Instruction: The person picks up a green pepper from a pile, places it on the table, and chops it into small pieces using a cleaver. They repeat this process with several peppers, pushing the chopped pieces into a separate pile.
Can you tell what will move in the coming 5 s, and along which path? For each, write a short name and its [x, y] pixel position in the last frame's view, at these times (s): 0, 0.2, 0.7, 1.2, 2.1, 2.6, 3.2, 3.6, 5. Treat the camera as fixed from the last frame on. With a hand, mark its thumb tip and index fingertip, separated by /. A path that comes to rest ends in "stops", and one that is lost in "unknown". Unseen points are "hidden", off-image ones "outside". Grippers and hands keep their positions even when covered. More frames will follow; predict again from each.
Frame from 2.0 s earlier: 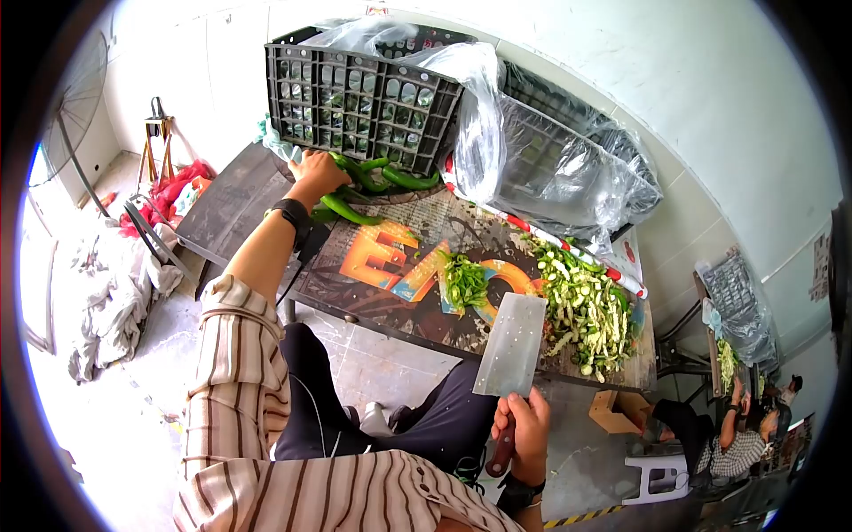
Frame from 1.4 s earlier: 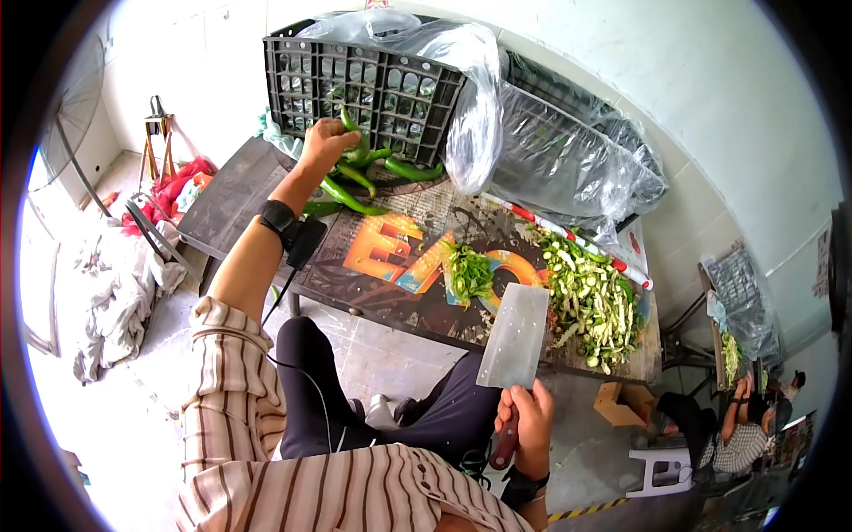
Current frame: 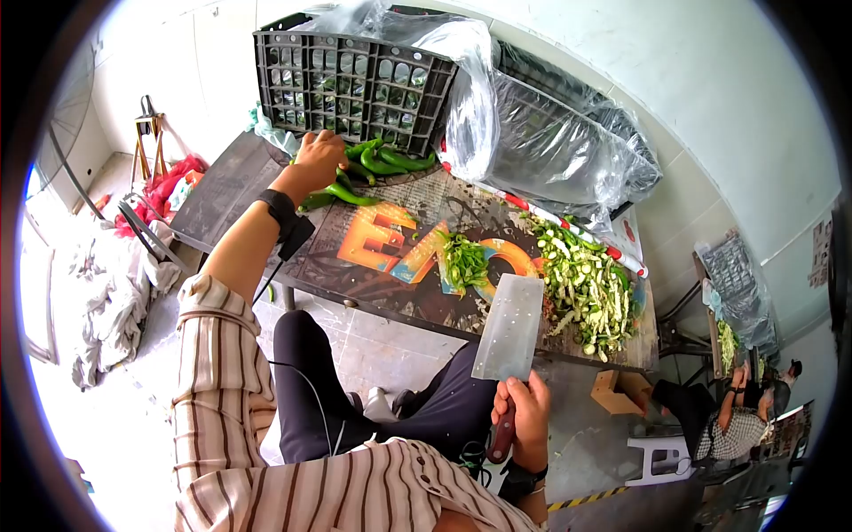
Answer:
cleaver with a wooden handle: [509, 336] [511, 339] [501, 327] [469, 291] [394, 241] [383, 228] [493, 228] [554, 293] [521, 316]
slender dark green pepper: hidden hidden [386, 263] [371, 282] [363, 273] [368, 275] [381, 278] [381, 278] [406, 280]
left hand: [324, 167]/[336, 168] [331, 167]/[341, 162] [368, 249]/[383, 238] [377, 258]/[357, 243] [386, 260]/[373, 250] [374, 257]/[371, 248] [378, 238]/[374, 223] [402, 234]/[382, 228] [396, 268]/[405, 260]
right hand: [509, 376]/[511, 384] [512, 377]/[513, 384] [504, 367]/[505, 375] [475, 339]/[477, 345] [429, 271]/[443, 268] [411, 257]/[422, 254] [494, 267]/[490, 270] [546, 334]/[542, 341] [515, 359]/[514, 366]

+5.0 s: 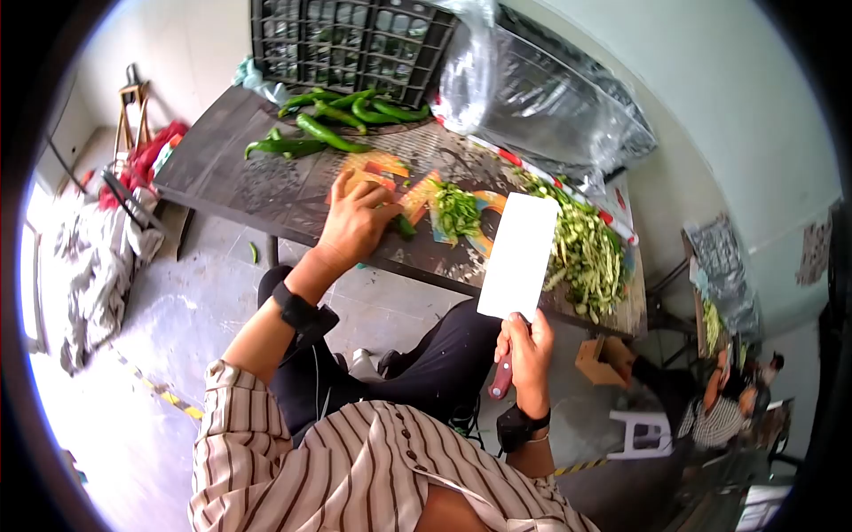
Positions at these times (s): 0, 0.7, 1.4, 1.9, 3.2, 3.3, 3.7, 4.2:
cleaver with a wooden handle: [516, 266] [438, 196] [419, 184] [408, 185] [393, 181] [391, 181] [379, 175] [378, 174]
slender dark green pepper: [398, 223] [391, 220] [387, 220] [385, 217] [392, 219] [391, 219] [392, 218] [372, 208]
left hand: [387, 213]/[396, 205] [388, 218]/[395, 205] [386, 218]/[389, 211] [387, 219]/[388, 213] [385, 219]/[387, 211] [384, 219]/[388, 211] [383, 217]/[386, 212] [350, 193]/[355, 185]
right hand: [510, 311]/[508, 318] [449, 243]/[457, 252] [437, 232]/[446, 235] [433, 231]/[443, 229] [429, 216]/[441, 217] [429, 215]/[441, 215] [416, 204]/[427, 205] [415, 204]/[427, 207]

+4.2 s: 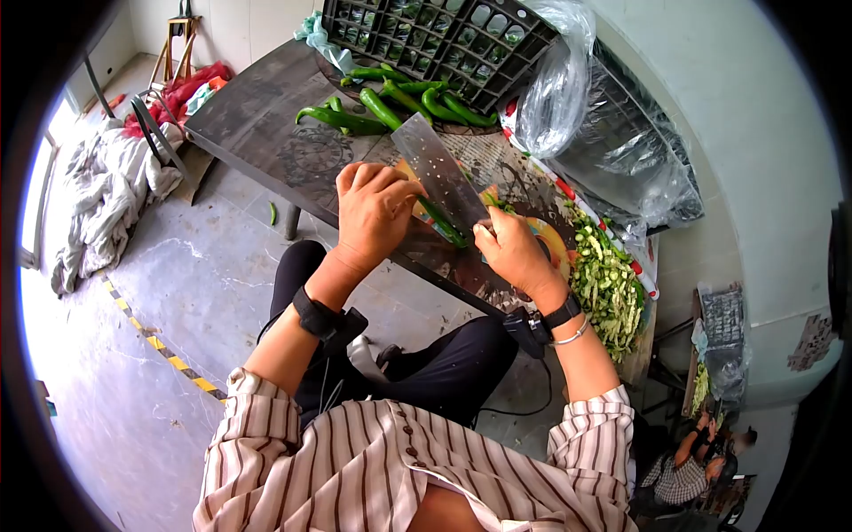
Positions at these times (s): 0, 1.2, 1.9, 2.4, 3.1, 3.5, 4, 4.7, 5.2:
cleaver with a wooden handle: [443, 180] [419, 165] [403, 142] [548, 183] [545, 267] [536, 275] [534, 276] [534, 282] [529, 285]
slender dark green pepper: [439, 221] [435, 223] [437, 225] [440, 220] [461, 220] [464, 233] [446, 213] [449, 224] [445, 243]
left hand: [412, 193]/[420, 187] [406, 200]/[408, 195] [410, 195]/[408, 192] [411, 200]/[427, 186] [443, 211]/[459, 208] [452, 233]/[465, 217] [427, 205]/[443, 192] [431, 221]/[444, 210] [436, 229]/[449, 223]
right hand: [476, 222]/[486, 227] [455, 207]/[466, 212] [426, 177]/[436, 178] [540, 232]/[535, 238] [529, 310]/[524, 321] [519, 314]/[516, 325] [517, 318]/[513, 327] [514, 324]/[511, 329] [512, 326]/[509, 336]

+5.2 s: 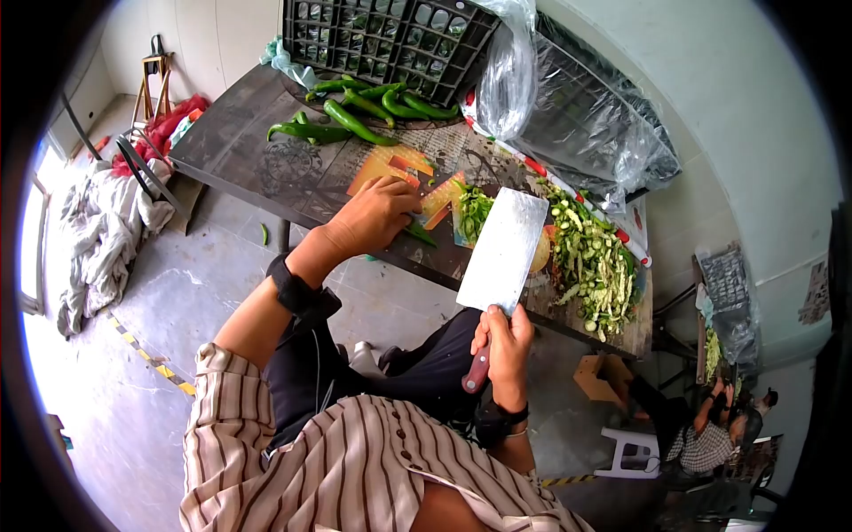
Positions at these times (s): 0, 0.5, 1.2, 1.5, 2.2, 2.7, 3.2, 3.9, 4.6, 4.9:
cleaver with a wooden handle: [502, 261] [493, 254] [468, 227] [455, 208] [428, 206] [419, 177] [425, 196] [423, 178] [424, 169] [416, 192]
right hand: [491, 303]/[490, 314] [485, 299]/[483, 308] [481, 273]/[487, 279] [475, 250]/[489, 253] [461, 235]/[476, 234] [447, 212]/[461, 216] [460, 231]/[474, 234] [452, 212]/[468, 211] [448, 202]/[461, 205] [449, 230]/[466, 231]

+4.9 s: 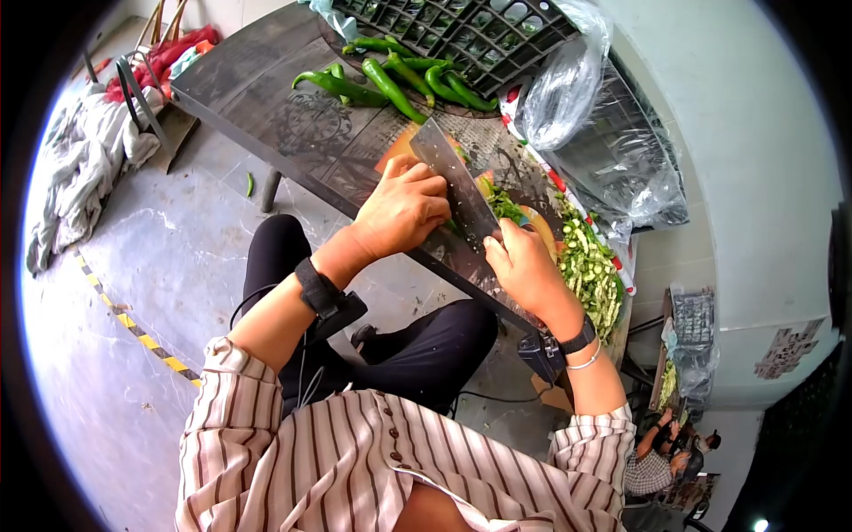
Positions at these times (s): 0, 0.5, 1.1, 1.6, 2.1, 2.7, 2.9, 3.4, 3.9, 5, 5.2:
cleaver with a wooden handle: [457, 188] [437, 168] [453, 181] [448, 181] [460, 160] [438, 171] [440, 154] [441, 181] [429, 163] [432, 168] [437, 165]
slender dark green pepper: [450, 226] [446, 226] [441, 219] [438, 213] [441, 210] [438, 215] [439, 210] [435, 216] [430, 212] stops
left hand: [440, 217]/[440, 215] [442, 216]/[442, 214] [439, 216]/[440, 214] [424, 206]/[427, 197] [421, 205]/[419, 200] [422, 208]/[421, 199] [423, 206]/[420, 197] [422, 207]/[419, 199] [416, 202]/[418, 197] [412, 201]/[410, 199] [410, 200]/[409, 195]
right hand: [484, 235]/[499, 240] [466, 215]/[480, 216] [479, 226]/[493, 233] [478, 221]/[492, 224] [482, 207]/[494, 215] [467, 215]/[479, 219] [463, 199]/[475, 204] [473, 226]/[485, 228] [457, 205]/[471, 207] [460, 215]/[474, 219] [463, 210]/[473, 215]

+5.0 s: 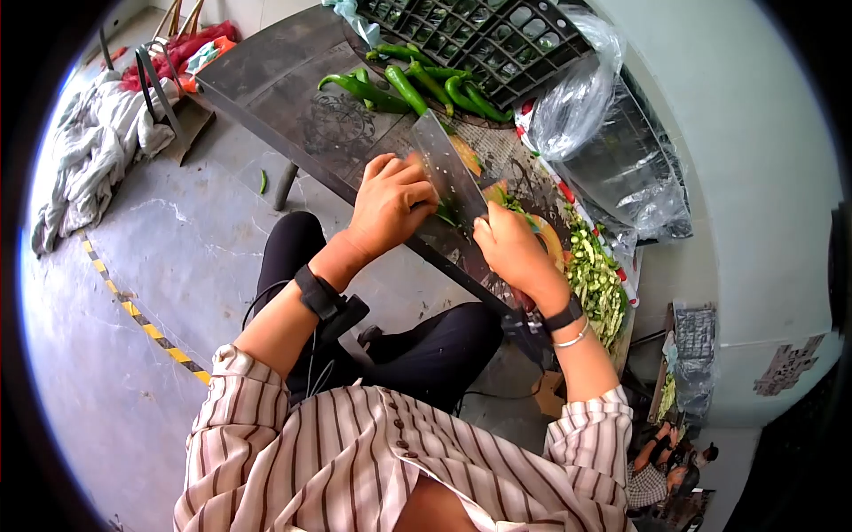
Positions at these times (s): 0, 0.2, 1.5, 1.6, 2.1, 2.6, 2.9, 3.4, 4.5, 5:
cleaver with a wooden handle: [451, 174] [456, 172] [462, 172] [464, 173] [455, 185] [440, 162] [456, 169] [437, 170] [437, 153] [441, 180]
right hand: [476, 221]/[488, 225] [479, 216]/[488, 221] [502, 219]/[515, 227] [501, 220]/[514, 228] [491, 229]/[504, 232] [470, 207]/[483, 212] [488, 212]/[500, 217] [472, 218]/[485, 221] [464, 193]/[474, 196] [477, 223]/[490, 226]

